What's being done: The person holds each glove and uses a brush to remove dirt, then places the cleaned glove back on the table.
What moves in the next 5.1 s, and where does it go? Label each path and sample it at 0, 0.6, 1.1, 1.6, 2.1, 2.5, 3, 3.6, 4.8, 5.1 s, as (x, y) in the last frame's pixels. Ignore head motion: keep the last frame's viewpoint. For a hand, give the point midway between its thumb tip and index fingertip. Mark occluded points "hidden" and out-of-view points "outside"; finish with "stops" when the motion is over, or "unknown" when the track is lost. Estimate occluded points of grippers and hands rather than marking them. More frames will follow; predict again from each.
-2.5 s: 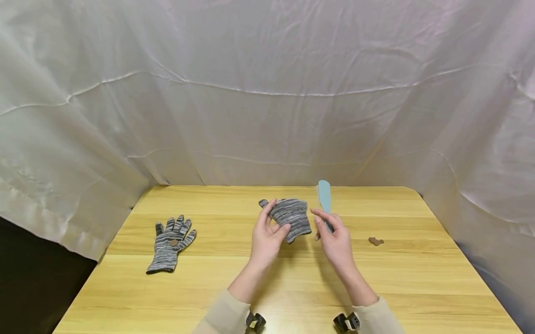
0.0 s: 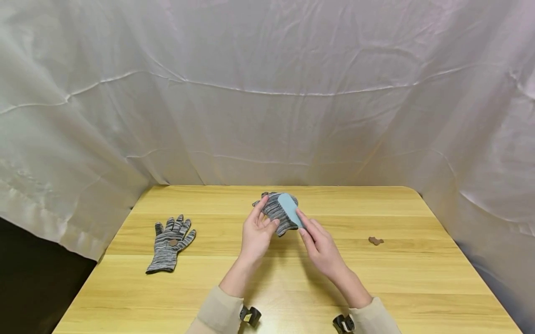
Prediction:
light blue brush: (293, 212) (296, 211) (304, 205) (286, 214) (285, 215) (288, 214) (294, 211) (304, 206) (290, 213) (291, 212)
right hand: (300, 221) (305, 218) (310, 215) (295, 223) (294, 224) (297, 223) (302, 220) (310, 214) (298, 222) (300, 221)

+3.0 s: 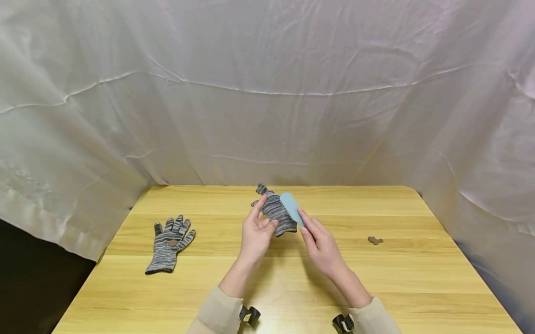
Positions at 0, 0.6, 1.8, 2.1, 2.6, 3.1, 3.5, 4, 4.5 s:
gray striped knit glove: (277, 210) (277, 210) (277, 212) (276, 212) (276, 211) (276, 211) (276, 209) (264, 205) (247, 217)
light blue brush: (293, 211) (303, 206) (289, 213) (290, 213) (292, 212) (294, 211) (303, 207) (315, 202) (316, 202)
left hand: (273, 208) (272, 207) (275, 209) (275, 209) (275, 209) (275, 209) (271, 207) (259, 204) (243, 212)
right hand: (301, 220) (310, 214) (298, 222) (299, 221) (300, 220) (302, 220) (311, 215) (321, 210) (323, 210)

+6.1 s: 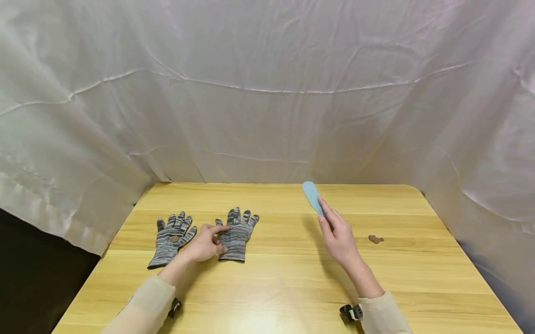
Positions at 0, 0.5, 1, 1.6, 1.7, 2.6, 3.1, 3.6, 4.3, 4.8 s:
left hand: (230, 238) (229, 237) (222, 225) (180, 220) (177, 222) (165, 243) (167, 244) (169, 245) (169, 241) (171, 239)

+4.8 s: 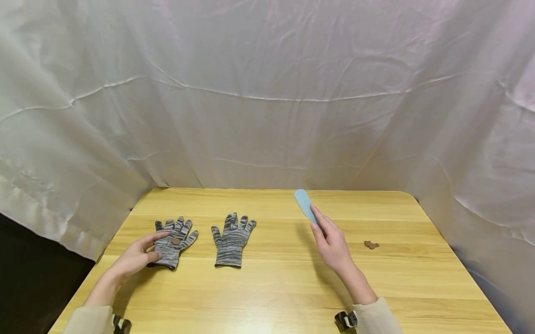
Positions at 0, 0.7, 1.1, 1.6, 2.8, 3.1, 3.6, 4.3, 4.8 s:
gray striped knit glove: (171, 245) (174, 236) (181, 225) (197, 215) (268, 217) (274, 219) stops
light blue brush: (307, 208) (307, 208) (306, 208) (306, 209) (302, 209) (299, 210) (288, 216) (284, 221) (286, 220)
small round brown dirt piece: (176, 240) (179, 229) (184, 216) (199, 205) (272, 209) (278, 212) hidden hidden hidden
left hand: (167, 244) (171, 234) (177, 223) (193, 214) (265, 215) (271, 217) stops
right hand: (314, 215) (313, 215) (313, 215) (313, 216) (310, 216) (305, 218) (296, 225) stops

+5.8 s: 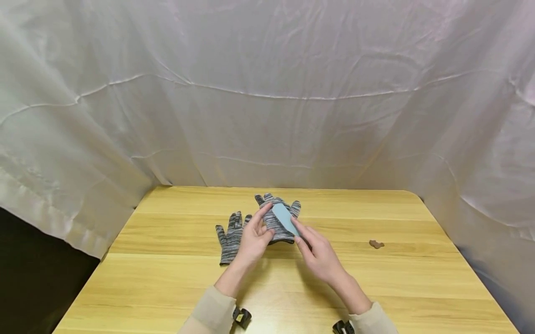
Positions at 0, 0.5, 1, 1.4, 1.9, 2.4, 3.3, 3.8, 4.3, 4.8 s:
right hand: (295, 228) (296, 227) (301, 224) (302, 224) (293, 229) (295, 229) (297, 227) (299, 226) stops

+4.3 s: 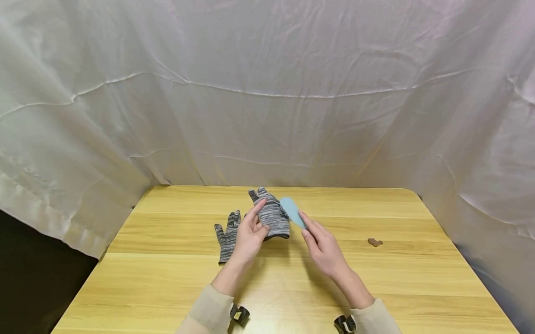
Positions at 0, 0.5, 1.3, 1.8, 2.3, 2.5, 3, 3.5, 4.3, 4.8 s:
light blue brush: (294, 214) (291, 214) (281, 223) (283, 220) (285, 219) (288, 218) (287, 218) (281, 222) stops
right hand: (303, 221) (301, 222) (290, 229) stops

